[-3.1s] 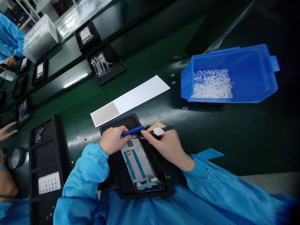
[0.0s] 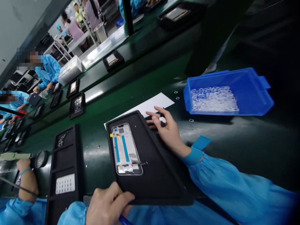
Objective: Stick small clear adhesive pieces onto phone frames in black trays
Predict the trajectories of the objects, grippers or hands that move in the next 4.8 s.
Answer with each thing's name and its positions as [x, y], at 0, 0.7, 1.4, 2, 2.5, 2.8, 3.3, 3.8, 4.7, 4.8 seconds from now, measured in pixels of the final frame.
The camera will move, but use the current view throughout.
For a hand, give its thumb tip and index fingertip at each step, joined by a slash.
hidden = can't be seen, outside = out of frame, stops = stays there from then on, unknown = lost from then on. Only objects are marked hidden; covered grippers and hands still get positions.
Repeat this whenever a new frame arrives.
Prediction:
black tray with phone frame: [140, 159] [143, 171] stops
blue pen tool with pale yellow tip: [124, 220] [165, 209] [98, 149] [92, 151] [125, 154] [118, 154] [109, 148] [105, 152] [89, 170] [95, 170]
black tweezers with white wrap: [162, 119] [150, 130] [148, 131] [148, 131] [138, 150] [142, 147] [137, 154] [133, 150] [137, 138] [140, 133]
left hand: [129, 202]/[133, 196] [158, 195]/[156, 184] [98, 149]/[98, 146] [98, 147]/[99, 143] [126, 155]/[123, 146] [126, 151]/[122, 143] [114, 145]/[115, 143] [111, 146]/[113, 145] [85, 167]/[106, 161] [95, 161]/[110, 164]
right hand: [152, 116]/[153, 108] [142, 132]/[139, 124] [141, 132]/[138, 125] [141, 131]/[138, 125] [127, 152]/[125, 147] [129, 149]/[128, 143] [139, 147]/[128, 149] [138, 148]/[125, 148] [131, 145]/[128, 137] [130, 141]/[131, 133]

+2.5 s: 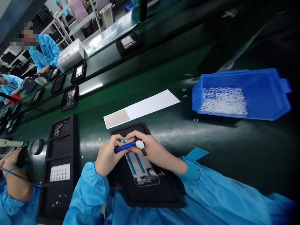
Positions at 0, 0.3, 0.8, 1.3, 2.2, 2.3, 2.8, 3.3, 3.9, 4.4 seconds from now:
blue pen tool with pale yellow tip: [124, 148] [117, 147] [108, 141] [104, 145] [87, 162] [93, 162] [111, 153] [108, 143] [110, 141] [111, 141]
black tweezers with white wrap: [140, 144] [144, 142] [136, 148] [132, 144] [139, 132] [143, 128] [142, 132] [147, 133] [151, 134] [150, 136]
left hand: [125, 149]/[123, 140] [126, 144]/[123, 137] [114, 138]/[114, 136] [111, 139]/[112, 138] [83, 158]/[105, 153] [94, 153]/[109, 157] [123, 146]/[122, 146] [120, 140]/[116, 140] stops
right hand: [127, 146]/[126, 141] [130, 143]/[130, 138] [139, 142]/[127, 142] [137, 143]/[124, 141] [131, 140]/[130, 131] [132, 136]/[134, 127] [134, 135]/[133, 130] [133, 141]/[136, 130] [135, 138]/[139, 130] [136, 139]/[139, 130]

